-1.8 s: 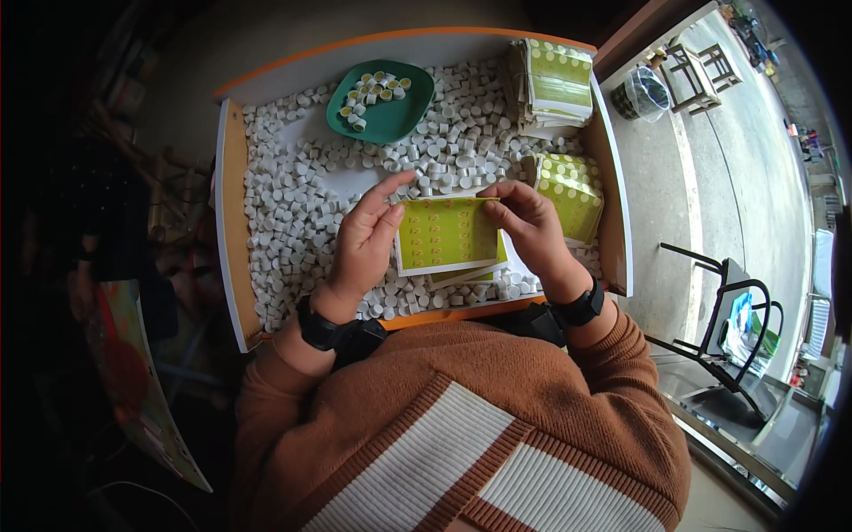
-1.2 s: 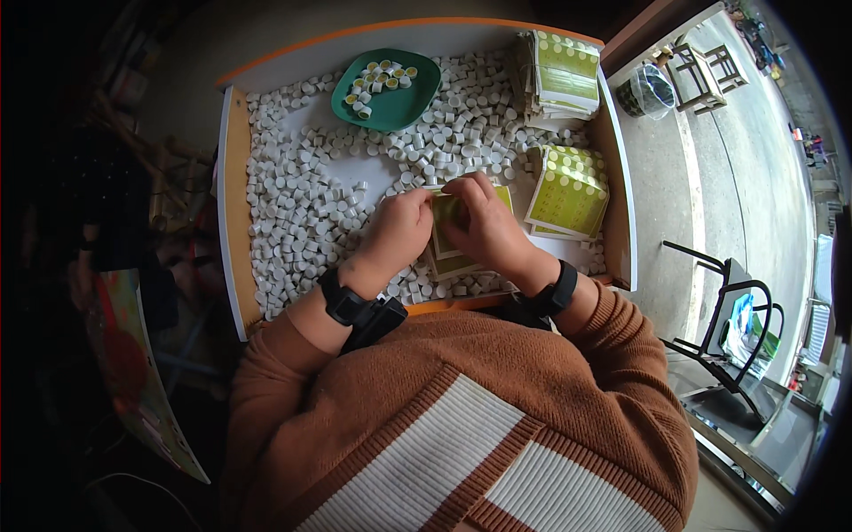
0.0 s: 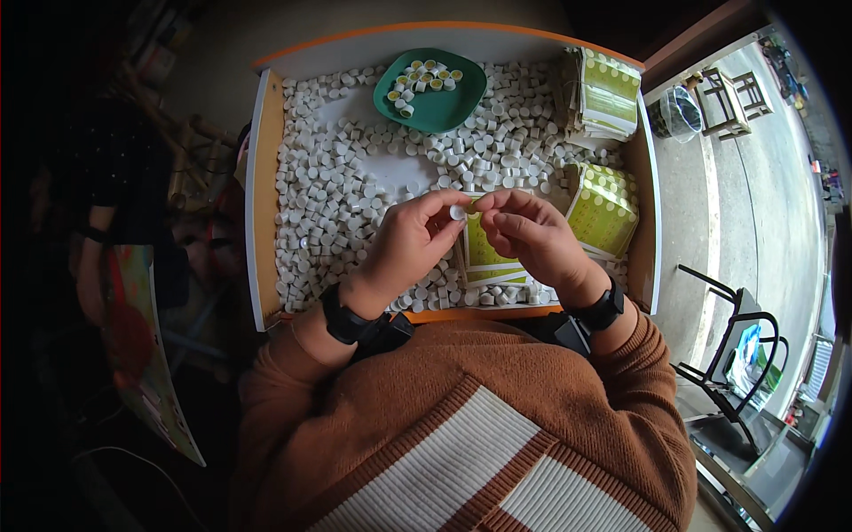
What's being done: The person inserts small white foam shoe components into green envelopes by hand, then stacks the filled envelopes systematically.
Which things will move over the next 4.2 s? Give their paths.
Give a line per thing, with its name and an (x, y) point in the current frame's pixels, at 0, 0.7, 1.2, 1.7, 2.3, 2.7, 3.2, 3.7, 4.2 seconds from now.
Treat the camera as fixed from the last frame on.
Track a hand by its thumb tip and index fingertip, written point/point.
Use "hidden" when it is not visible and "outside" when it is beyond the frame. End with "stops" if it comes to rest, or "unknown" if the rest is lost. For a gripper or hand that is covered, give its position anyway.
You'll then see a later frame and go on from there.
green sticker sheet: (493, 237) (493, 237) (500, 228) (500, 230) (511, 229) (497, 234) (497, 234) (497, 234) (494, 225)
small white cap: hidden hidden hidden (451, 210) (460, 215) (463, 211) (456, 203) (403, 110) hidden
left hand: (459, 223)/(465, 202) (445, 216)/(448, 189) (410, 183)/(403, 176) (453, 218)/(448, 204) (462, 222)/(457, 205) (466, 221)/(461, 200) (461, 206)/(460, 188) (400, 134)/(393, 118) (438, 188)/(426, 185)
right hand: (497, 218)/(482, 208) (483, 229)/(472, 212) (503, 224)/(504, 200) (501, 215)/(504, 201) (508, 203)/(511, 195) (499, 218)/(477, 209) (492, 220)/(480, 210) (521, 215)/(524, 198) (512, 214)/(515, 197)

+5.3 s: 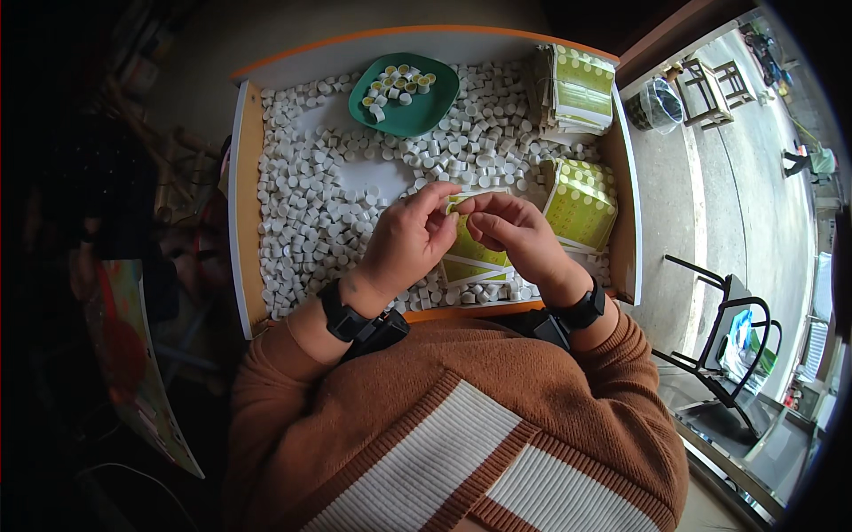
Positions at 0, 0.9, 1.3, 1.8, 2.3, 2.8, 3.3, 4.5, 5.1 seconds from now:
green sticker sheet: (474, 235) (465, 232) (466, 226) (482, 229) (465, 234) (465, 234) (461, 230) (583, 202) (583, 202)
small white cap: hidden hidden (409, 179) (456, 214) (452, 204) (414, 130) hidden hidden hidden
small white cap: hidden hidden hidden hidden hidden hidden hidden (460, 206) (447, 169)
left hand: (453, 218)/(457, 196) (376, 194)/(369, 181) (410, 188)/(407, 173) (457, 223)/(456, 207) (454, 212)/(452, 192) (418, 147)/(415, 126) (369, 202)/(363, 191) (456, 217)/(449, 198) (450, 177)/(450, 158)
right hand: (476, 217)/(461, 211) (495, 213)/(494, 199) (494, 212)/(495, 198) (493, 207)/(497, 200) (479, 210)/(461, 203) (495, 210)/(495, 193) (505, 210)/(503, 200) (495, 213)/(472, 203) (486, 217)/(487, 195)

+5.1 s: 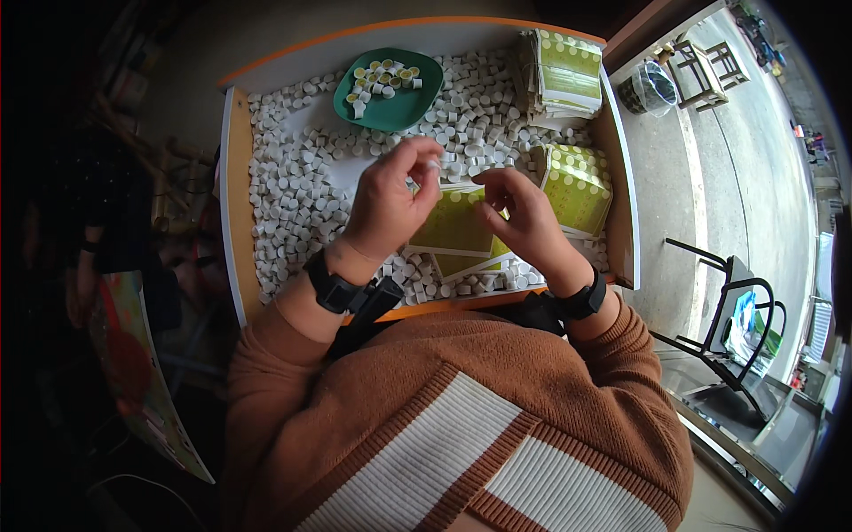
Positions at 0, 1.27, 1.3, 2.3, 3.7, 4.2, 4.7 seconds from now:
green sticker sheet: (467, 257) (467, 257) (467, 257) (481, 228) (462, 252) (452, 230) (448, 225)
left hand: (438, 170)/(437, 151) (442, 220)/(436, 203) (443, 220)/(437, 203) (442, 220)/(440, 202) (468, 214)/(476, 200) (449, 209)/(457, 195) (446, 202)/(447, 193)
right hand: (478, 209)/(477, 186) (522, 201)/(527, 168) (507, 207)/(509, 175) (493, 212)/(500, 188) (486, 213)/(489, 203) (489, 210)/(494, 203) (477, 208)/(481, 200)

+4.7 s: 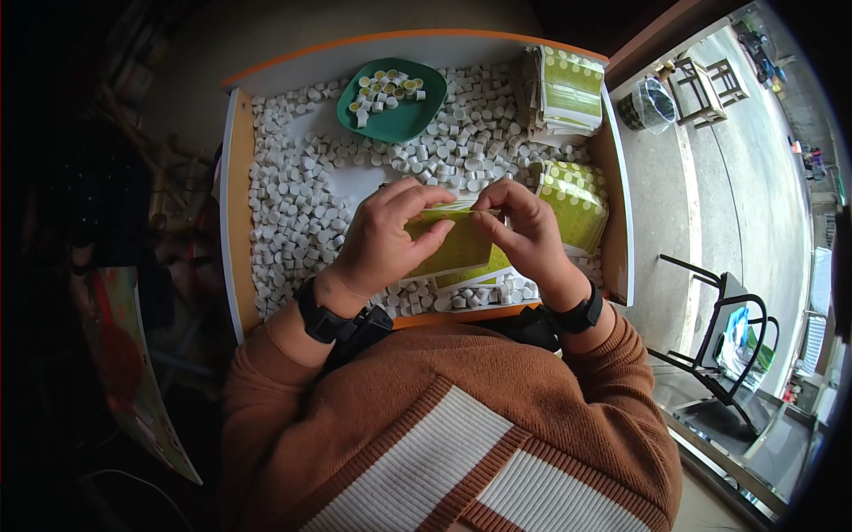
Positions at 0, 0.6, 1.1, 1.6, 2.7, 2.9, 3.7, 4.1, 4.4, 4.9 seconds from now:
left hand: (443, 214)/(445, 206) (439, 220)/(439, 210) (441, 221)/(437, 213) (425, 217)/(425, 210) (434, 214)/(435, 202) (430, 212)/(430, 201) (418, 214)/(420, 200) (415, 220)/(423, 211) (415, 220)/(421, 208) (420, 214)/(418, 211)

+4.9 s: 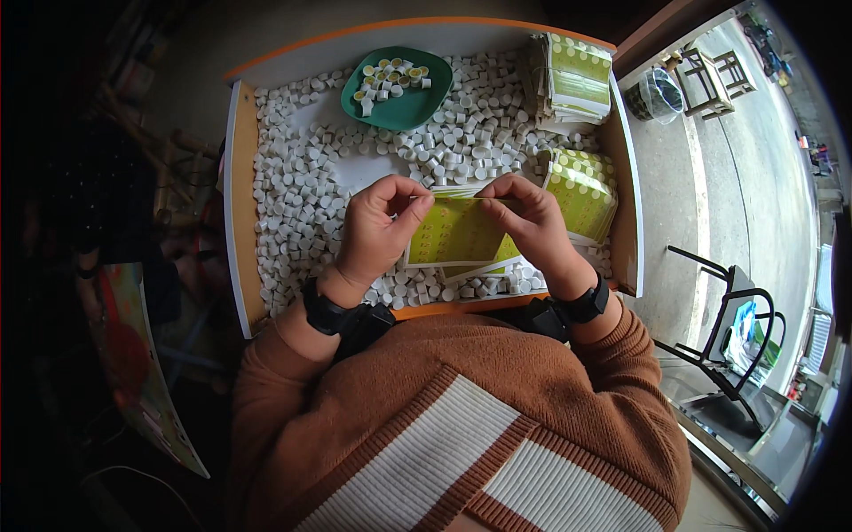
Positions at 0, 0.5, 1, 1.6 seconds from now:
green sticker sheet: (455, 231) (476, 239) (472, 235) (469, 236)
left hand: (427, 203)/(425, 200) (450, 204)/(445, 203) (406, 178)/(401, 169) (424, 215)/(427, 196)
right hand: (483, 205)/(483, 203) (482, 216)/(483, 193) (457, 221)/(455, 195) (460, 212)/(462, 199)

